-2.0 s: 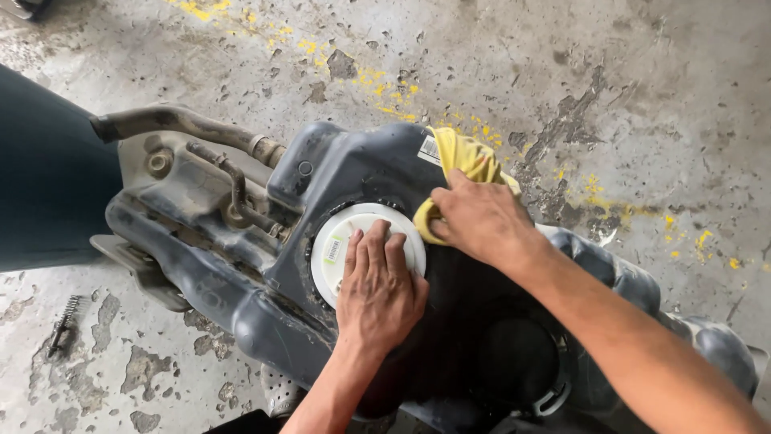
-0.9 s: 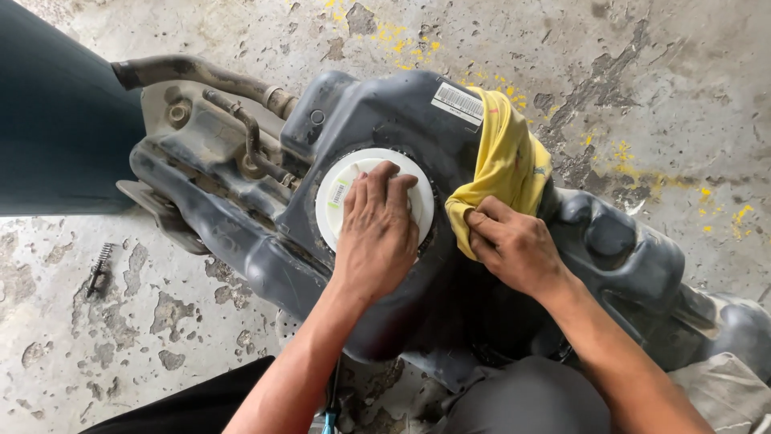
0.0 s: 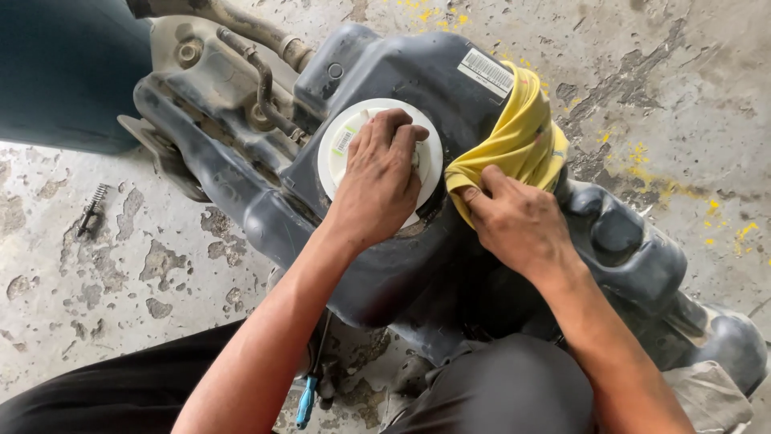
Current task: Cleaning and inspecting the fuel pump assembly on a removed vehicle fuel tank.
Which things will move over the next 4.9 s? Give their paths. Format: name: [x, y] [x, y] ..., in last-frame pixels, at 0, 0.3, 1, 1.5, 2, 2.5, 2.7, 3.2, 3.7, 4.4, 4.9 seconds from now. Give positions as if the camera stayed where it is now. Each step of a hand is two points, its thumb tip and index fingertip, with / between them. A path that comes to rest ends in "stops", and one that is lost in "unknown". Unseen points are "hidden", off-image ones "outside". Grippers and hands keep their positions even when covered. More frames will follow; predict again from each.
yellow rag: [518, 142] [518, 141] [508, 141] [521, 133] [516, 120] [516, 165] [524, 187] [503, 188] [488, 188] [499, 196] [504, 182]
white round fuel pump assembly: [379, 160] [376, 161] [372, 159] [371, 156] [368, 154] [373, 157] [384, 156] [391, 143] [399, 120] [408, 120] [409, 118]
left hand: [409, 172]/[421, 132] [406, 170]/[417, 130] [404, 169]/[413, 129] [404, 169]/[412, 127] [401, 165]/[409, 124] [397, 151]/[411, 127] [405, 145]/[413, 124] [415, 129]/[424, 116] [438, 97]/[445, 96] [446, 93]/[453, 92] [439, 91]/[450, 86]
right hand: [468, 202]/[459, 188] [478, 215]/[471, 203] [459, 213]/[452, 195] [499, 189]/[493, 177] [463, 170]/[462, 160] [494, 222]/[489, 214] [507, 242]/[503, 236] [462, 284]/[461, 257] [432, 254]/[439, 240] [440, 259]/[448, 271] [464, 256]/[467, 237]

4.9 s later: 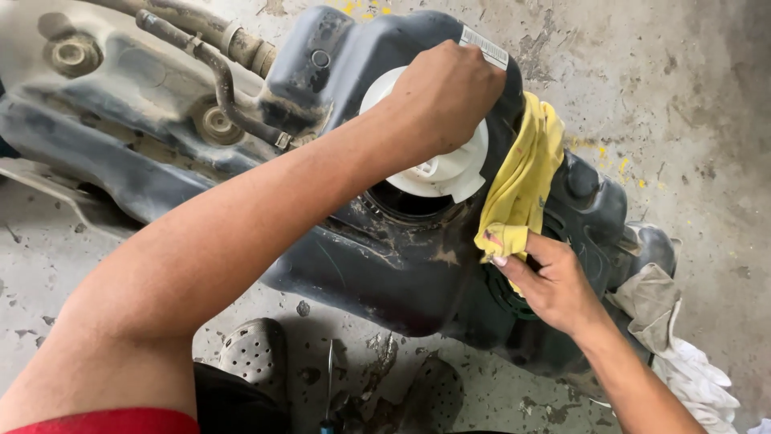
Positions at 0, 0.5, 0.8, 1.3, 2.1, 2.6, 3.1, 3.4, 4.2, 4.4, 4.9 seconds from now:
yellow rag: [522, 181] [505, 185] [501, 193] [532, 206] [543, 190] [551, 173] [551, 177] [563, 176] [556, 158] [555, 159] [547, 153]
white round fuel pump assembly: [424, 133] [421, 138] [424, 139] [424, 141] [432, 145] [435, 147] [435, 141] [446, 141] [456, 142] [456, 142] [455, 125]
left hand: [460, 103]/[470, 97] [467, 112]/[473, 110] [469, 115]/[475, 113] [468, 118]/[475, 117] [462, 124]/[471, 111] [465, 129]/[464, 117] [466, 132]/[463, 121] [477, 138]/[475, 124] [494, 173]/[485, 132] [491, 174]/[483, 135] [488, 160]/[487, 123]
right hand: [502, 257]/[493, 239] [449, 297]/[455, 289] [424, 298]/[432, 283] [552, 255]/[554, 257] [520, 260]/[521, 250] [521, 216]/[518, 205] [566, 183]/[554, 158] [595, 175]/[583, 166] [552, 190]/[541, 173] [547, 192]/[536, 172] [547, 184]/[536, 168]

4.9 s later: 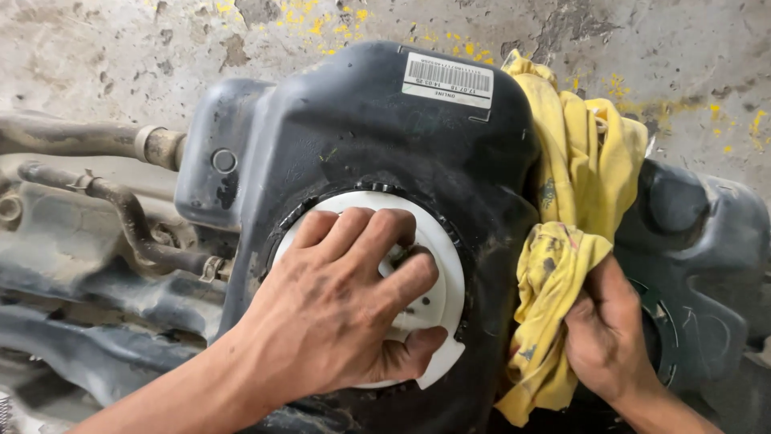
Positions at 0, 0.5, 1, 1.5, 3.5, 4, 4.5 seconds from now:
yellow rag: [569, 223] [567, 215] [582, 219] [597, 321] hidden outside hidden
white round fuel pump assembly: [367, 289] [362, 287] [352, 328] [345, 341] [312, 318] [304, 312] [317, 302]
left hand: [434, 334]/[421, 271] [425, 332]/[415, 265] [426, 373]/[411, 297] [432, 385]/[400, 286] [395, 359]/[366, 256] [396, 347]/[353, 252] [402, 339]/[366, 243]
right hand: [571, 289]/[557, 240] [573, 274]/[554, 237] [490, 324]/[503, 302] [741, 370]/[653, 292] unknown

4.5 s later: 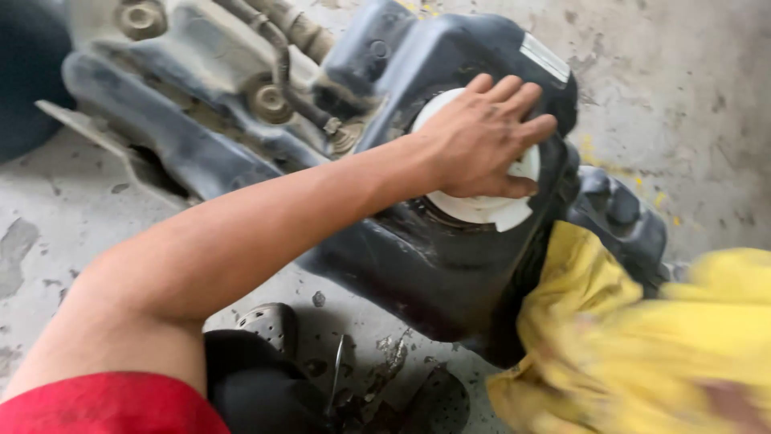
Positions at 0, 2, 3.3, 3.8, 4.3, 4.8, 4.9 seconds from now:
yellow rag: hidden hidden [535, 267] [534, 272] [516, 274] [536, 306] [537, 306]
white round fuel pump assembly: [475, 157] [490, 141] [485, 157] [482, 156] [483, 160] [503, 170] [507, 163]
left hand: [531, 192]/[540, 126] [544, 184]/[561, 104] [540, 193]/[555, 117] [534, 202]/[554, 113] [528, 192]/[559, 103] [533, 206]/[552, 148] [532, 201]/[544, 149]

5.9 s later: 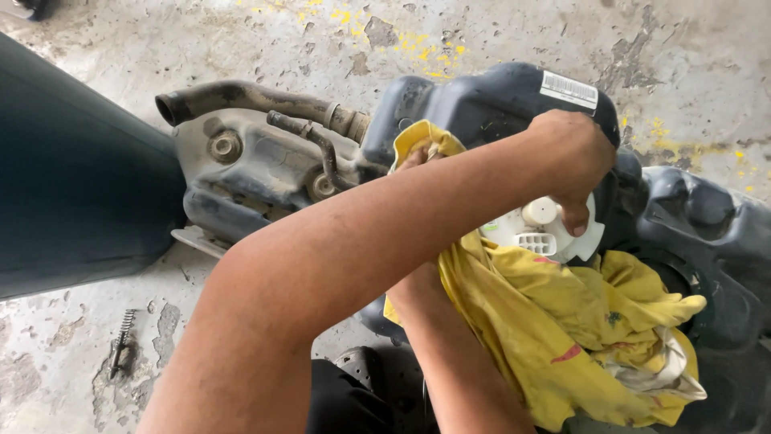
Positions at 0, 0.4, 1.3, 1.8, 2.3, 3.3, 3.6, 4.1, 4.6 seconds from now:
yellow rag: [560, 325] [566, 331] [576, 253] [583, 207] [582, 196] [585, 185] [589, 169] [595, 163] [589, 167]
white round fuel pump assembly: [532, 211] [530, 208] [499, 199] [493, 204] [489, 198] [490, 200] [489, 197] [501, 197] [509, 202]
left hand: [569, 237]/[570, 187] [569, 236]/[562, 184] [561, 206]/[553, 177] [554, 212]/[549, 181] [555, 214]/[541, 181] [553, 219]/[543, 188] [554, 212]/[541, 190] [568, 213]/[555, 186] [577, 216]/[562, 184]
right hand: [391, 190]/[410, 155] [377, 251]/[383, 247] unknown

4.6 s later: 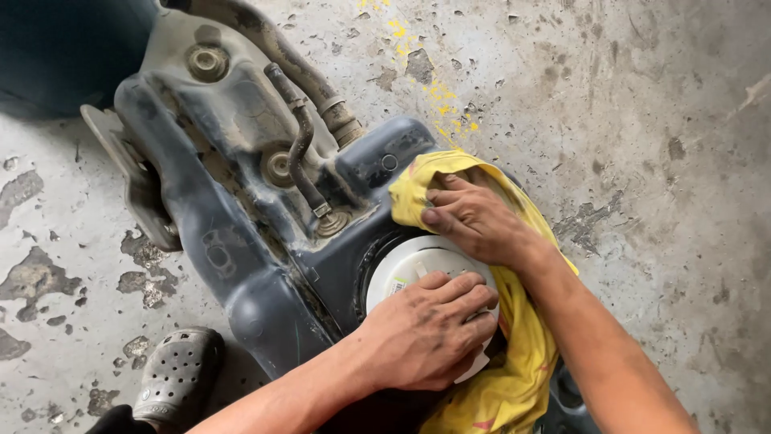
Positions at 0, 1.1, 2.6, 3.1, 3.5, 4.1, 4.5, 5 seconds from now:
yellow rag: [518, 319] [513, 292] [513, 317] [519, 324] [503, 368] [492, 382] [492, 403] [506, 413]
white round fuel pump assembly: [432, 300] [437, 303] [436, 297] [435, 293] [435, 306] [441, 329] [440, 316] [443, 287]
left hand: [477, 358]/[486, 321] [470, 369]/[492, 337] [469, 364]/[488, 333] [472, 360]/[488, 326] [464, 365]/[483, 331] [466, 382]/[476, 356] [466, 351]/[497, 324] [470, 318]/[484, 301]
right hand: [429, 213]/[419, 215] [428, 233]/[421, 213] [478, 232]/[460, 221] [481, 239]/[460, 226] [503, 256]/[495, 243] [534, 299]/[535, 291] [503, 369]/[532, 319] [549, 375]/[543, 357]

